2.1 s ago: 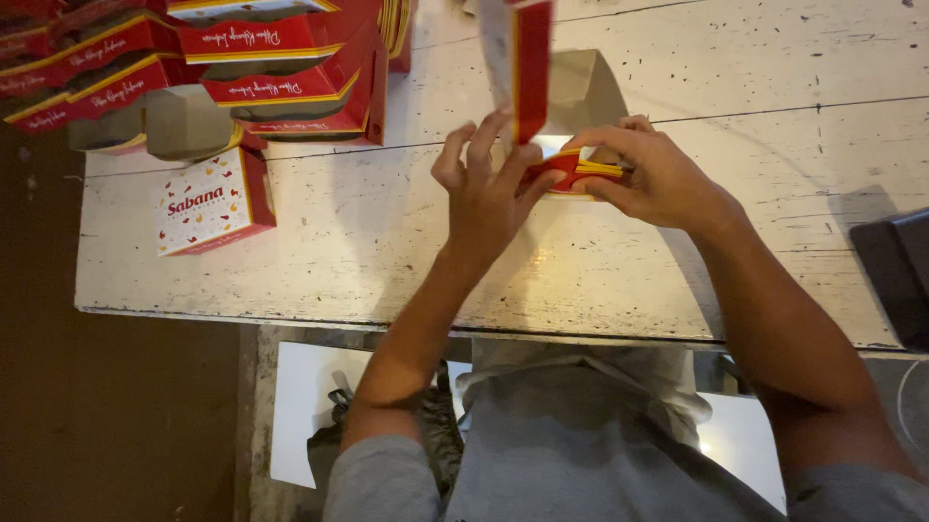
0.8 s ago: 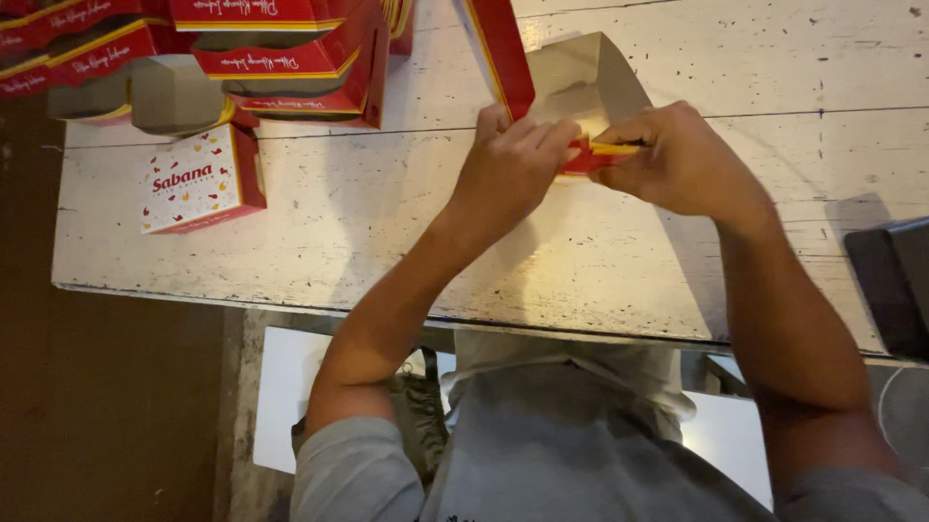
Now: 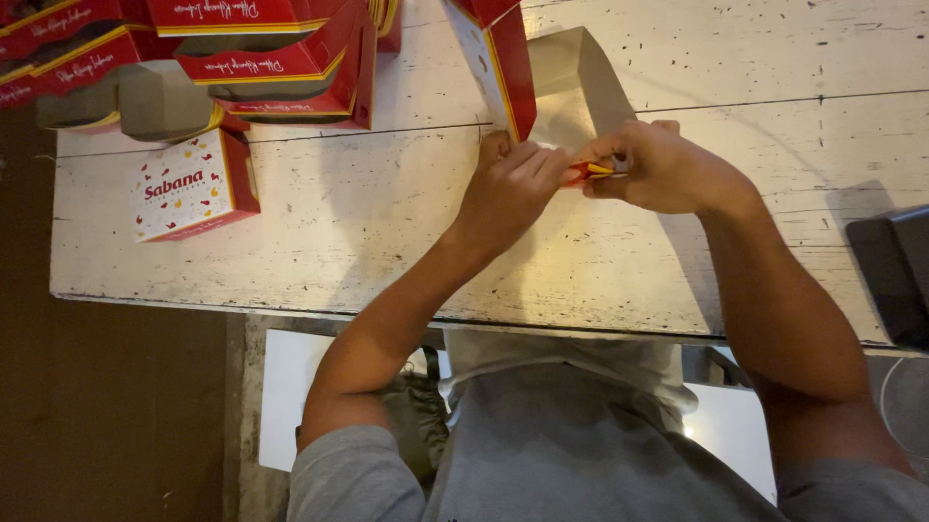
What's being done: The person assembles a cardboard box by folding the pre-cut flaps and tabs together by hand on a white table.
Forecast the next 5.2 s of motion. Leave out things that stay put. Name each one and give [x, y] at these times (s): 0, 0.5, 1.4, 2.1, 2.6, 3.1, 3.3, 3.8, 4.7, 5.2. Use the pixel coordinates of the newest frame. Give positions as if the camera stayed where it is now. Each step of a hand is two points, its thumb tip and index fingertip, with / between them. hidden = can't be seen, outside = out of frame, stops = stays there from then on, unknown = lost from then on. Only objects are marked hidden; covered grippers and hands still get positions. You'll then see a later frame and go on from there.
red and white cardboard food box: [559, 96] [550, 93] [551, 96] [554, 104] [555, 102] [540, 99] [535, 87] [510, 80] [532, 70] [532, 73]
left hand: [577, 179]/[565, 158] [568, 168]/[556, 161] [569, 158]/[558, 152] [572, 157]/[566, 151] [573, 162]/[571, 146] [568, 168]/[558, 162] [552, 130]/[552, 148] [523, 136]/[532, 123] [562, 134]/[558, 130] [561, 137]/[570, 117]
right hand: [584, 194]/[569, 173] [579, 188]/[574, 167] [578, 182]/[582, 168] [586, 194]/[574, 177] [586, 193]/[574, 175] [578, 178]/[579, 161] [561, 153]/[612, 82] [548, 129]/[593, 36] [562, 133]/[604, 32] [568, 121]/[601, 35]

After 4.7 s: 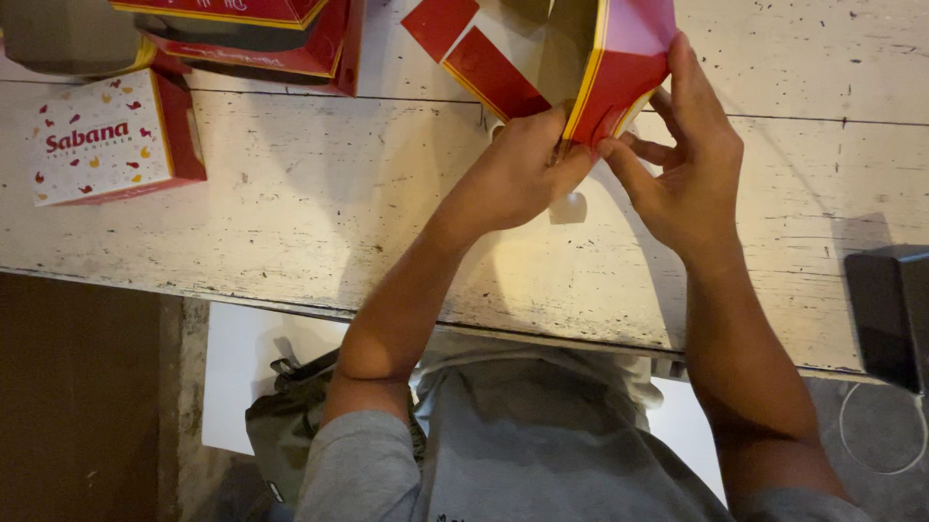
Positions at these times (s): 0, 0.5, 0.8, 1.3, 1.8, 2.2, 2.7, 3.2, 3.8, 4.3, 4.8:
red and white cardboard food box: [581, 65] [580, 69] [582, 69] [588, 62] [615, 53] [629, 61] [621, 61] [618, 60] [618, 55] [625, 46] [648, 38]
left hand: [605, 147]/[594, 136] [600, 148]/[611, 124] [604, 157]/[614, 130] [589, 125]/[590, 102] [581, 111]/[598, 87] [606, 153]/[602, 138] [613, 139]/[611, 119] [602, 145]/[607, 121] [616, 139]/[613, 120] [631, 149]/[554, 54] [635, 128]/[585, 40]
right hand: [601, 141]/[683, 39] [612, 131]/[681, 43] [617, 128]/[686, 45] [668, 97]/[698, 52] [644, 134]/[652, 121] [651, 130]/[663, 121] [637, 156]/[644, 117] [630, 175]/[629, 123] [635, 145]/[632, 131] [652, 110]/[654, 89] [643, 96]/[646, 80]

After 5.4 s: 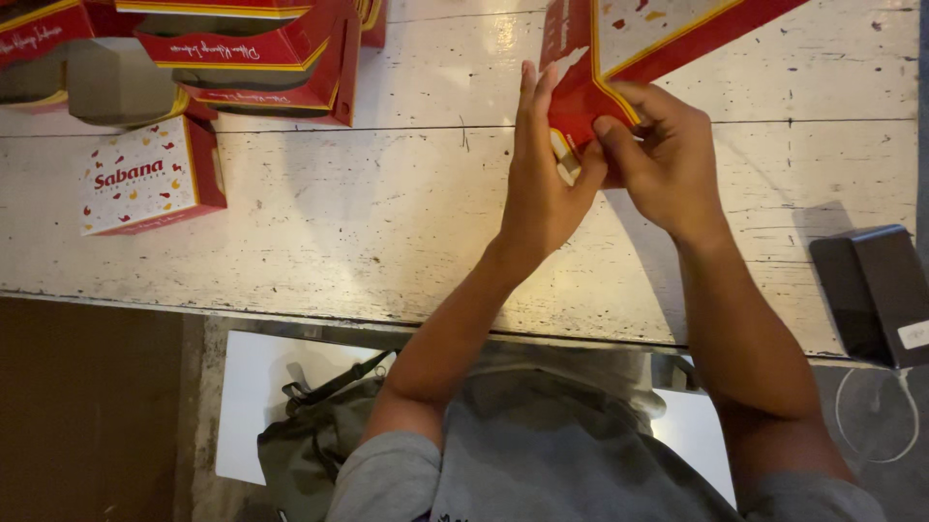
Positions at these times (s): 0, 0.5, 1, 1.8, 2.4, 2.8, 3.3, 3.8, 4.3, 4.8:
red and white cardboard food box: [610, 65] [626, 67] [623, 65] [648, 71] [662, 71] [659, 67] [670, 82] [645, 59] [661, 59] [622, 70]
left hand: [599, 139]/[543, 68] [615, 180]/[552, 63] [624, 177]/[561, 66] [616, 175]/[557, 61] [621, 170]/[555, 58] [614, 162]/[544, 52] [627, 168]/[539, 43] [602, 126]/[558, 63] [609, 139]/[587, 81] [572, 116]/[534, 78]
right hand: [602, 120]/[597, 88] [604, 124]/[591, 118] [610, 131]/[599, 102] [606, 149]/[596, 138] [609, 152]/[598, 145] [610, 146]/[602, 130] [614, 143]/[606, 141] [627, 119]/[611, 102] [629, 138]/[614, 121] [598, 155]/[584, 110]

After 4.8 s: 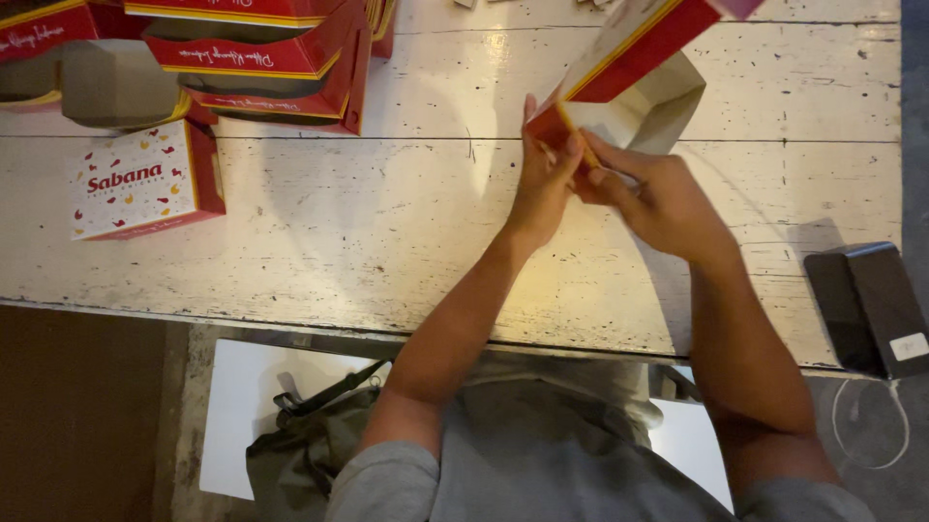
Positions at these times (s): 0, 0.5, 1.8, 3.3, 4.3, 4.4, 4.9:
red and white cardboard food box: [617, 94] [592, 99] [584, 109] [613, 178] [557, 137] [553, 139] [538, 148]
left hand: [570, 136]/[532, 99] [515, 123]/[525, 108] [518, 100]/[506, 89] [535, 56]/[570, 37] [681, 126]/[668, 93] [657, 114]/[650, 95] [641, 123]/[640, 103]
right hand: [595, 173]/[581, 130] [711, 86]/[727, 53] [677, 95]/[701, 36] [777, 89]/[742, 95] [657, 129]/[724, 63] [652, 137]/[720, 69] [666, 109]/[672, 92]

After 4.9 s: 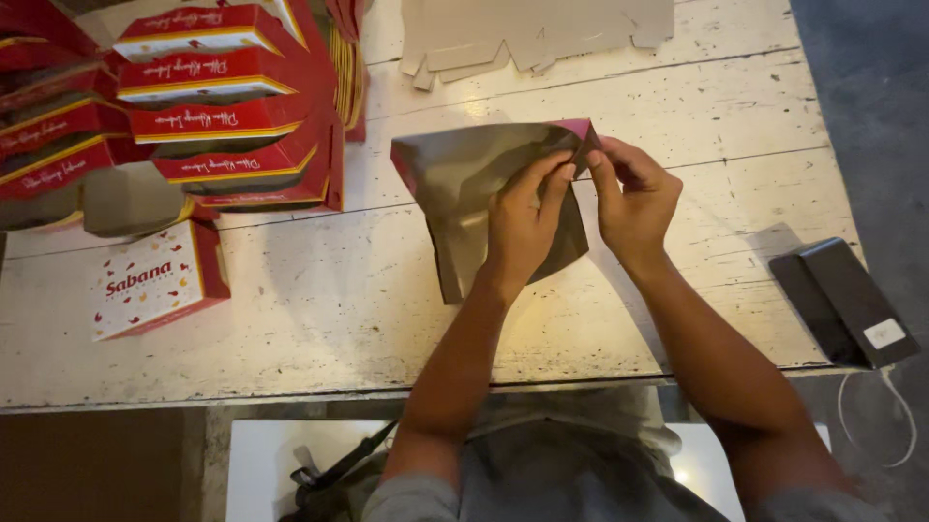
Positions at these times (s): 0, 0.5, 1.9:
red and white cardboard food box: [491, 200] [476, 190] [468, 197]
left hand: [571, 169]/[567, 153] [553, 174]/[556, 158] [562, 199]/[542, 159]
right hand: [595, 154]/[597, 140] [608, 150]/[597, 151] [564, 185]/[571, 164]

